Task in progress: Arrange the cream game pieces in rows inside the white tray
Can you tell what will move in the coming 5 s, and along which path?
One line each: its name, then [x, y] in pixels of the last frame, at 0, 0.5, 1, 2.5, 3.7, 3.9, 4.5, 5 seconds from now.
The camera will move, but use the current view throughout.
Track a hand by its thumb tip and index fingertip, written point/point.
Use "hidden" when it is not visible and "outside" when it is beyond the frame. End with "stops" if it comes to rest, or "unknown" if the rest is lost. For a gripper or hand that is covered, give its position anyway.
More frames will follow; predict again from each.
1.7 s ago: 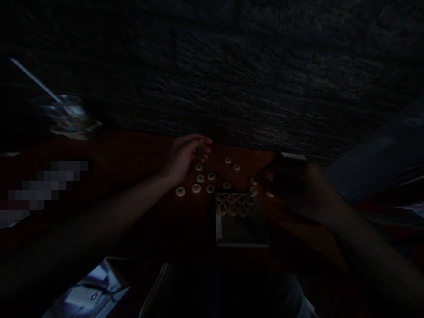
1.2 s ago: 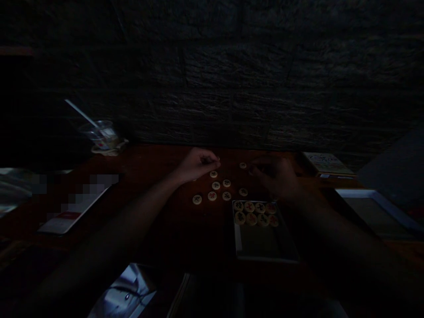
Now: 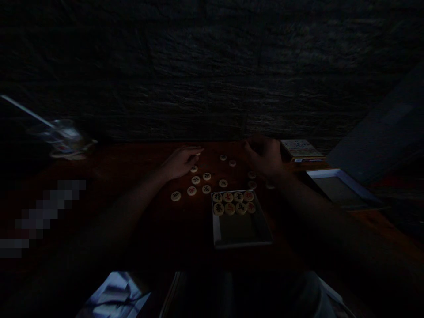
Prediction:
cream game piece with red character: [233, 163] [233, 163] [232, 165] [224, 161] [225, 158] [225, 158] [227, 161] [226, 164]
left hand: [200, 158]/[207, 152] [201, 155]/[205, 152] [194, 152]/[199, 149] [227, 161]/[228, 156] [230, 163]/[229, 151] [229, 160]/[229, 151] [229, 165]/[230, 161] [228, 160]/[228, 162]
right hand: [244, 142]/[241, 146] [249, 136]/[250, 145] [235, 164]/[232, 165] [226, 158]/[227, 160] [227, 162]/[227, 155] [227, 161]/[226, 155] [225, 160]/[228, 160] [225, 158]/[226, 161]

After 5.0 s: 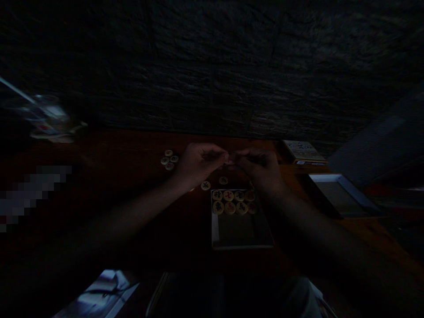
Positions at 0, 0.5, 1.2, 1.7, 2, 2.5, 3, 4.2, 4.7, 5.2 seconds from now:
left hand: [230, 157]/[230, 158] [232, 163]/[235, 157] [236, 163]/[234, 156] [234, 165]/[233, 154] [235, 164]/[233, 152] [235, 161]/[230, 150] [235, 162]/[232, 149] [235, 164]/[234, 154] [234, 164]/[233, 154] [233, 154]/[229, 154]
right hand: [229, 154]/[229, 157] [229, 157]/[230, 158] [226, 157]/[229, 157] [228, 159]/[230, 156] [229, 160]/[230, 155] [227, 163]/[227, 151] [230, 160]/[229, 152] [229, 156]/[227, 159] [229, 157]/[226, 157] [228, 165]/[227, 151]

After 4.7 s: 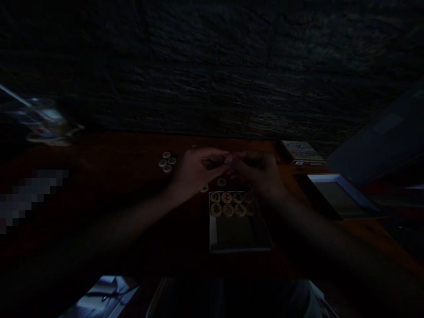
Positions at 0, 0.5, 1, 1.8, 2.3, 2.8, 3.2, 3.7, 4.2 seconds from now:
left hand: [232, 166]/[231, 156] [230, 156]/[227, 155] [231, 158]/[231, 167] [233, 161]/[234, 165] [232, 160]/[232, 166] [233, 164]/[232, 165] [232, 163]/[232, 165] [233, 165]/[233, 165] [232, 167]/[233, 164]
right hand: [227, 159]/[223, 159] [226, 167]/[225, 153] [228, 170]/[223, 153] stops

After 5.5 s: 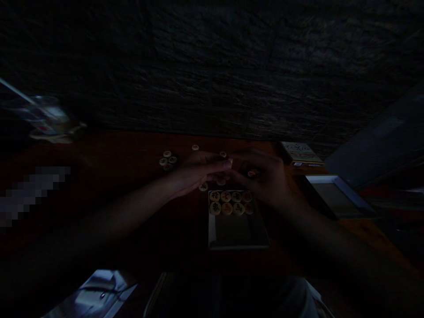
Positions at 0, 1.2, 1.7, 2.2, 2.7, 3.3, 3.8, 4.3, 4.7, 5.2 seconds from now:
cream game piece with red character: [230, 164] [229, 161] [233, 163] [229, 160] [230, 162] [230, 160] [230, 160] [239, 161] [252, 197] [251, 202]
left hand: [233, 164]/[233, 166] [233, 164]/[232, 152] [238, 173]/[240, 160] [232, 158]/[233, 150] [234, 164]/[234, 153] [232, 161]/[234, 152] [232, 158]/[233, 148] [225, 155]/[232, 149] [217, 149]/[223, 148] [216, 149]/[222, 149]
right hand: [228, 172]/[227, 158] [228, 162]/[230, 163] [225, 165]/[232, 168] [228, 165]/[228, 160] [228, 164]/[232, 163] [232, 157]/[231, 164] [232, 168]/[229, 155] [239, 170]/[237, 160] [257, 204]/[252, 199] [260, 212]/[245, 206]

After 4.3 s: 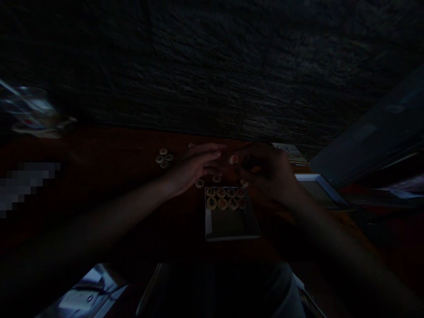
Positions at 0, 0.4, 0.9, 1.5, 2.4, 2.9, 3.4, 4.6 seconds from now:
cream game piece with red character: [234, 159] [245, 193] [244, 198] [243, 203] stops
left hand: [222, 154]/[228, 148] [214, 147]/[219, 147] [213, 148]/[218, 148] [189, 128]/[195, 128] [166, 134]/[172, 133] [169, 134]/[175, 134] [182, 138]/[188, 139] [223, 153]/[222, 152]
right hand: [234, 168]/[232, 159] [250, 199]/[245, 194] [252, 206]/[239, 201] [261, 173]/[259, 174] [232, 155]/[224, 153] [218, 159]/[211, 157] [222, 160]/[220, 161] [217, 150]/[218, 155]

